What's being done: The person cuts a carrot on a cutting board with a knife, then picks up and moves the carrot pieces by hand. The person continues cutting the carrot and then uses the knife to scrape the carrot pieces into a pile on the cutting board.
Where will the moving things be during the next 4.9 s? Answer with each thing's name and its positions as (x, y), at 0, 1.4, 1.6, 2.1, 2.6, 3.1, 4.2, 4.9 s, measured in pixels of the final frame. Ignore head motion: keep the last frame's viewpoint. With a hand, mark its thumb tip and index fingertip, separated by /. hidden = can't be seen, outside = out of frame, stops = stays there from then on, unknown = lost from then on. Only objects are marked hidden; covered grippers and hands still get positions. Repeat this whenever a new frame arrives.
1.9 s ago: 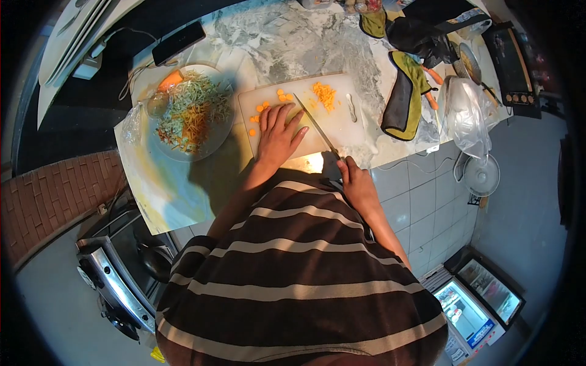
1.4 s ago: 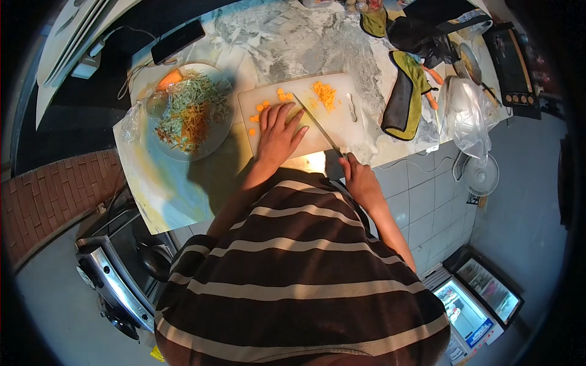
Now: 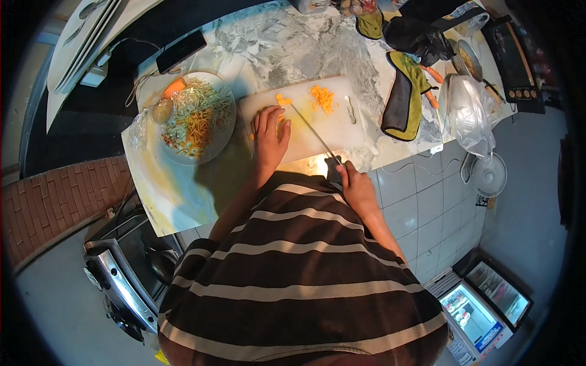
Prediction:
kitchen knife with black handle: (324, 145) (335, 140) (331, 145) (320, 147) (325, 140) stops
small stack of carrot slices: (287, 101) (288, 101) (301, 110) (300, 111) (302, 113) (302, 114) hidden (300, 113)
left hand: (288, 121)/(283, 108) (289, 103)/(289, 96) (297, 113)/(299, 105) (302, 132)/(300, 112) stops
right hand: (339, 166)/(347, 170) (346, 162)/(350, 169) (342, 167)/(345, 173) (331, 168)/(335, 168) (335, 155)/(335, 164) (334, 154)/(338, 160) (330, 161)/(339, 162) (332, 156)/(337, 161)

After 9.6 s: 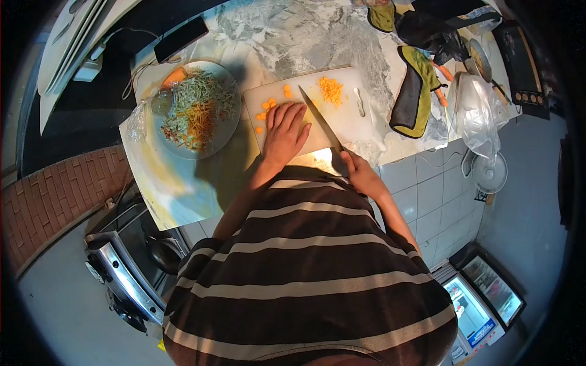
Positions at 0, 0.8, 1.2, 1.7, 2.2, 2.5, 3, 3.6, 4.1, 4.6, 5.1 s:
kitchen knife with black handle: (330, 134) (327, 143) (333, 146) (330, 145) (329, 144) (328, 142) (327, 142) (327, 141) (333, 140) (334, 140) (360, 137)
left hand: (308, 123)/(305, 106) (306, 124)/(303, 109) (304, 124)/(304, 109) (302, 123)/(302, 109) (301, 122)/(302, 108) (302, 123)/(303, 109) (302, 122)/(303, 108) (301, 120)/(298, 108) (300, 118)/(296, 107) (304, 99)/(308, 98) (323, 84)/(324, 81)
right hand: (343, 150)/(347, 156) (340, 159)/(336, 158) (343, 165)/(344, 167) (339, 163)/(344, 168) (340, 164)/(347, 168) (340, 162)/(346, 168) (338, 163)/(345, 168) (340, 160)/(345, 164) (349, 156)/(351, 175) (353, 159)/(353, 179) (373, 155)/(368, 176)

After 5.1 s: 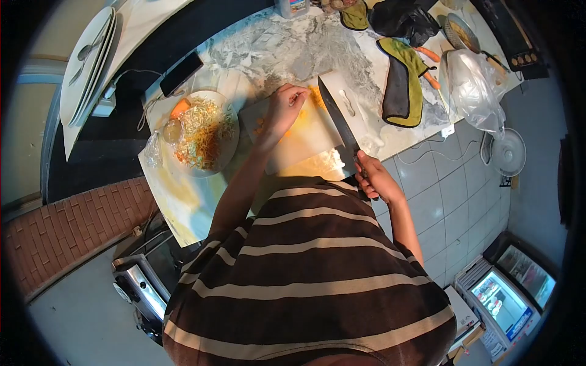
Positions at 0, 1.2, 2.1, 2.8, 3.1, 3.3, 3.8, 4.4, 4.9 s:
kitchen knife with black handle: (345, 133) (343, 133) (326, 142) (324, 140) stops
left hand: (305, 91)/(306, 89) (301, 93)/(303, 87) (299, 130)/(296, 114) (295, 130)/(291, 116) stops
right hand: (361, 148)/(361, 169) (358, 148)/(356, 170) (339, 158)/(346, 166) (336, 157)/(342, 165) stops

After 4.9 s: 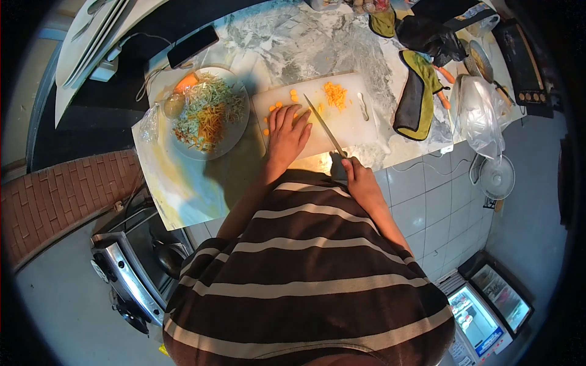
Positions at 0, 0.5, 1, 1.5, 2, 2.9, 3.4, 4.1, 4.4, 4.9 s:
right hand: (345, 159)/(351, 165) (344, 159)/(351, 164) (345, 159)/(352, 164) (346, 159)/(353, 163) (346, 160)/(354, 164) (346, 159)/(354, 161) (347, 157)/(354, 162) (346, 156)/(354, 163) (348, 154)/(349, 158) (357, 151)/(358, 171)

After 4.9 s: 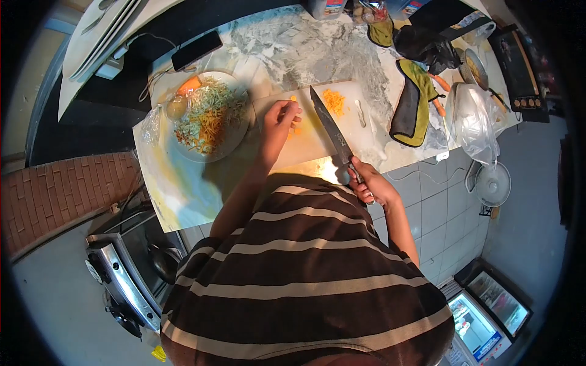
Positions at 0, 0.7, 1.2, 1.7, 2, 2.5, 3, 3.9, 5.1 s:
kitchen knife with black handle: (339, 140) (353, 138) (356, 138) (355, 138) (351, 140) (347, 129) (275, 106) (250, 120) (304, 121)
left hand: (295, 103)/(295, 102) (316, 96)/(319, 93) (297, 103)/(306, 95) (300, 99)/(305, 90) (307, 104)/(310, 91) (317, 124)/(316, 116) (292, 125)/(296, 130) (265, 135)/(271, 136) (316, 133)/(322, 137)
right hand: (354, 155)/(356, 175) (367, 156)/(365, 176) (368, 154)/(366, 174) (368, 155)/(366, 175) (365, 157)/(364, 177) (353, 160)/(356, 154) (385, 182)/(381, 183) (351, 220)/(348, 224) (344, 180)/(351, 162)

